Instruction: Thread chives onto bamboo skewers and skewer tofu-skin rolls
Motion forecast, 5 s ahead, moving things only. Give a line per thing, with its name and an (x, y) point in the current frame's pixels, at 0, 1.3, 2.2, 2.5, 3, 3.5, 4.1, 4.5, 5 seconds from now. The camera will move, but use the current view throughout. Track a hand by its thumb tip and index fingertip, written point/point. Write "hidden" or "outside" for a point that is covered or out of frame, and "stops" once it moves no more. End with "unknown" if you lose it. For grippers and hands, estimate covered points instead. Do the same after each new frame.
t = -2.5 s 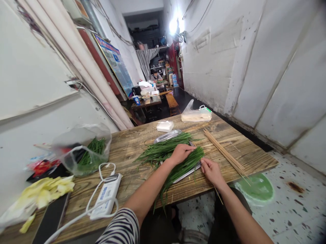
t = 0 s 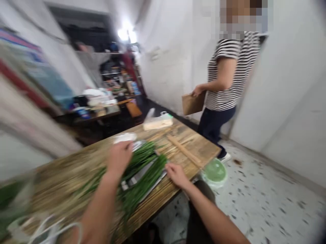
row of threaded chives: (148, 182) (148, 176) (148, 177) (148, 177) (149, 176) (150, 176) (151, 175) (146, 177) (148, 178)
left hand: (132, 146)/(134, 146) (146, 156)/(149, 154) (152, 153)/(154, 152) (153, 153)/(154, 152) (153, 152)/(155, 151) (153, 153)/(155, 152) (156, 156)/(159, 154) (147, 160)/(150, 159) (150, 159)/(152, 158)

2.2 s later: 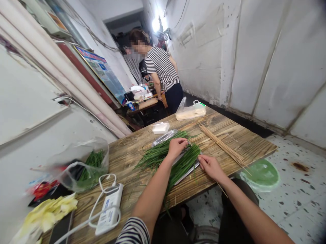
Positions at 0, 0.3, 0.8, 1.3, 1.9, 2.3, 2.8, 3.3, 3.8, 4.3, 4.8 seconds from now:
bamboo skewer: (222, 190) (222, 189) (221, 189) (222, 189) (217, 183) (218, 188) (220, 190) stops
left hand: (187, 142)/(188, 142) (187, 142)/(188, 141) (188, 141)/(189, 140) (188, 142)/(189, 141) (191, 146)/(194, 144) (182, 148)/(184, 147) (184, 147)/(186, 147) (188, 140)/(189, 150) (186, 140)/(188, 141) stops

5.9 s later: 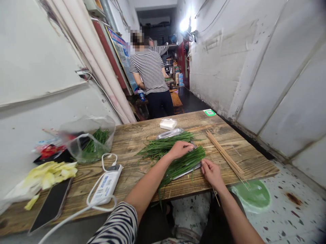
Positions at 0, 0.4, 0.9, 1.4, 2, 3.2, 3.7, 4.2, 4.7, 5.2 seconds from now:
left hand: (191, 146)/(193, 146) (184, 149)/(186, 150) (185, 148)/(186, 149) (189, 144)/(192, 144) (191, 142)/(193, 141) (193, 141)/(195, 145) (191, 142)/(194, 145) (193, 142)/(195, 143) stops

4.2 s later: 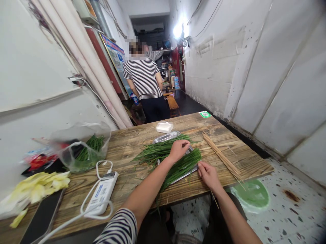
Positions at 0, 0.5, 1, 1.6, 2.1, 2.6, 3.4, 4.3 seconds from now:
left hand: (189, 144)/(192, 145) (188, 144)/(191, 144) (188, 144)/(191, 144) (189, 145)/(192, 146) (182, 147)/(182, 148) (185, 147)/(183, 147) (188, 146)/(190, 146) (190, 146)/(191, 145)

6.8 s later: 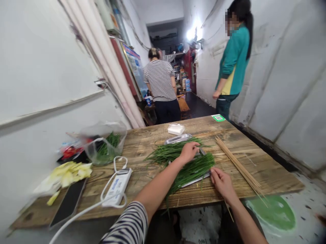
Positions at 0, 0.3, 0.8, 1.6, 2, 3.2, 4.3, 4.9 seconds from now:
bamboo skewer: (229, 210) (226, 201) (229, 210) (229, 210) (229, 209) (228, 208) (229, 210) (229, 210)
left hand: (198, 148)/(200, 145) (202, 148)/(203, 146) (199, 149)/(200, 148) (201, 149)/(205, 153) (201, 149)/(205, 152) (195, 151)/(196, 153) (202, 148)/(203, 149) (202, 148)/(203, 149)

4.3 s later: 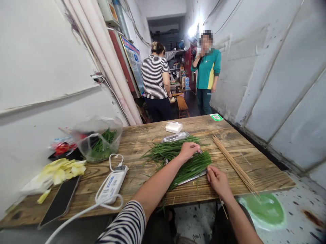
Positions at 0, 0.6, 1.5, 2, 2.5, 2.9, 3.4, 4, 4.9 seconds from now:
left hand: (200, 147)/(201, 148) (200, 147)/(200, 148) (200, 147)/(200, 148) (201, 149)/(202, 150) (185, 148)/(187, 149) (183, 150)/(183, 149) (188, 147)/(189, 150) (193, 148)/(193, 148) (199, 148)/(200, 148)

